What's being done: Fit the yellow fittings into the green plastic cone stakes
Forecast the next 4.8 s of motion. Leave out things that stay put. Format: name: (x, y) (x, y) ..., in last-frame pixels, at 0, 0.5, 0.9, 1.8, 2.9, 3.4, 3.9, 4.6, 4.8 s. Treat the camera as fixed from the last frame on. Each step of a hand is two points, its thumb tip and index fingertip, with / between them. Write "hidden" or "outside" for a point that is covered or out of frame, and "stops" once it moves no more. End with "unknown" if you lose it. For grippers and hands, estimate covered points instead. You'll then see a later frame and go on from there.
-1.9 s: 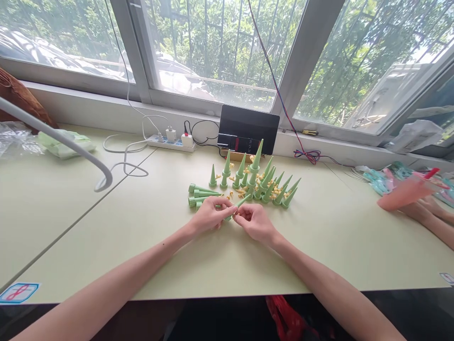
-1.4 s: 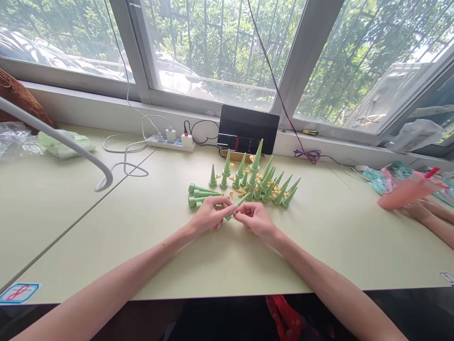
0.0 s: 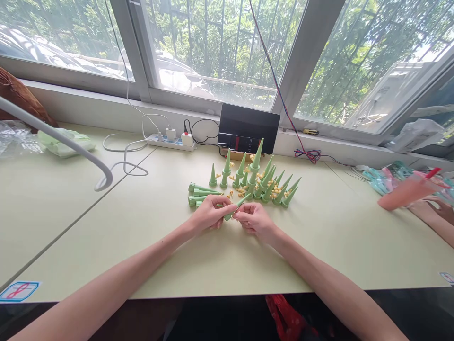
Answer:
left hand: (238, 206)/(231, 216) (238, 205)/(237, 213) (238, 207)/(233, 217) (238, 205)/(236, 214) (238, 199)/(234, 208) stops
right hand: (233, 215)/(241, 219) (238, 213)/(242, 216) (232, 217)/(239, 220) (236, 214)/(240, 216) (236, 205)/(239, 214) (238, 207)/(242, 218) stops

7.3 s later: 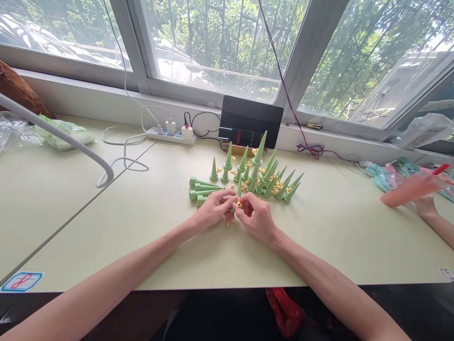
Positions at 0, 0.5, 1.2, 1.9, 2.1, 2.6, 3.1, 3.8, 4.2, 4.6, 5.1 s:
green plastic cone stake: (238, 197) (238, 197) (235, 192) (230, 195) (229, 196) (226, 193) stops
small yellow fitting: (240, 204) (239, 203) (240, 199) (238, 197) (237, 197) (231, 193) hidden hidden hidden hidden (233, 195)
left hand: (241, 198)/(239, 205) (240, 199)/(239, 204) (237, 196)/(236, 199) (231, 199)/(227, 202) (231, 200)/(226, 203) (228, 199)/(221, 203) (231, 193)/(224, 189) (234, 211)/(234, 223) (237, 213)/(232, 222) (241, 217)/(226, 224) (230, 217)/(243, 221)
right hand: (237, 206)/(243, 211) (237, 207)/(243, 211) (239, 202)/(241, 205) (245, 199)/(243, 200) (245, 198)/(244, 202) (242, 196)/(251, 208) (240, 197)/(234, 184) (239, 202)/(229, 184) (241, 199)/(231, 190) (243, 200)/(230, 187) (242, 197)/(233, 190)

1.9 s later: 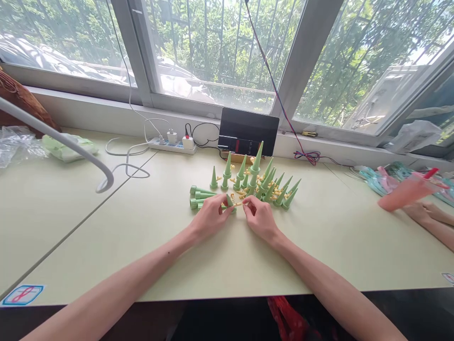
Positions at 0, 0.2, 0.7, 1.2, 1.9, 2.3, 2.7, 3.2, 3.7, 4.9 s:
left hand: (231, 207)/(228, 210) (232, 207)/(227, 210) (229, 206)/(222, 211) (231, 201)/(225, 196) (234, 218)/(235, 231) (238, 220)/(232, 229) (241, 225)/(227, 231) (230, 224)/(243, 228) (226, 214)/(225, 223) (230, 203)/(226, 206)
right hand: (245, 207)/(243, 207) (245, 205)/(245, 209) (242, 203)/(251, 215) (240, 204)/(234, 192) (240, 209)/(230, 192) (242, 206)/(231, 197) (243, 207)/(231, 194) (242, 204)/(234, 197) stops

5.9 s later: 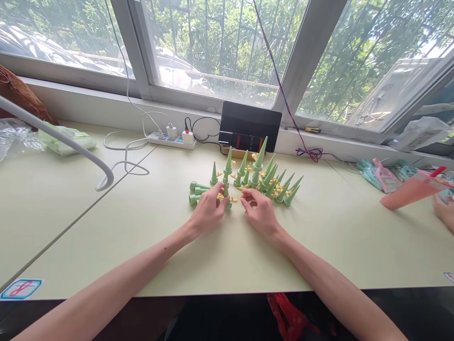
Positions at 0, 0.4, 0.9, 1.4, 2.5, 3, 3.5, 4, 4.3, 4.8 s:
right hand: (243, 200)/(240, 194) (243, 201)/(241, 195) (240, 203)/(238, 195) (239, 204)/(237, 196) (239, 202)/(238, 198) (238, 205)/(236, 201) (239, 203)/(235, 204) (238, 204)/(235, 198) stops

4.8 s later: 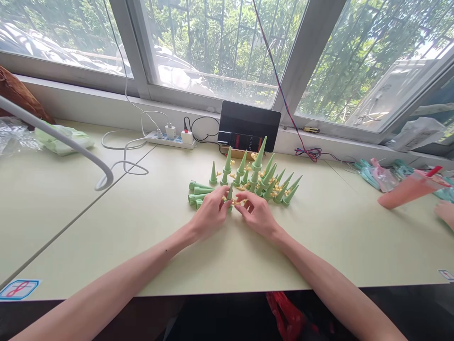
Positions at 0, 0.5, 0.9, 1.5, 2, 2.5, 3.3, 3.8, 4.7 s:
left hand: (229, 200)/(233, 197) (230, 201)/(233, 199) (230, 201)/(232, 200) (234, 205)/(232, 203) (236, 207)/(234, 206) stops

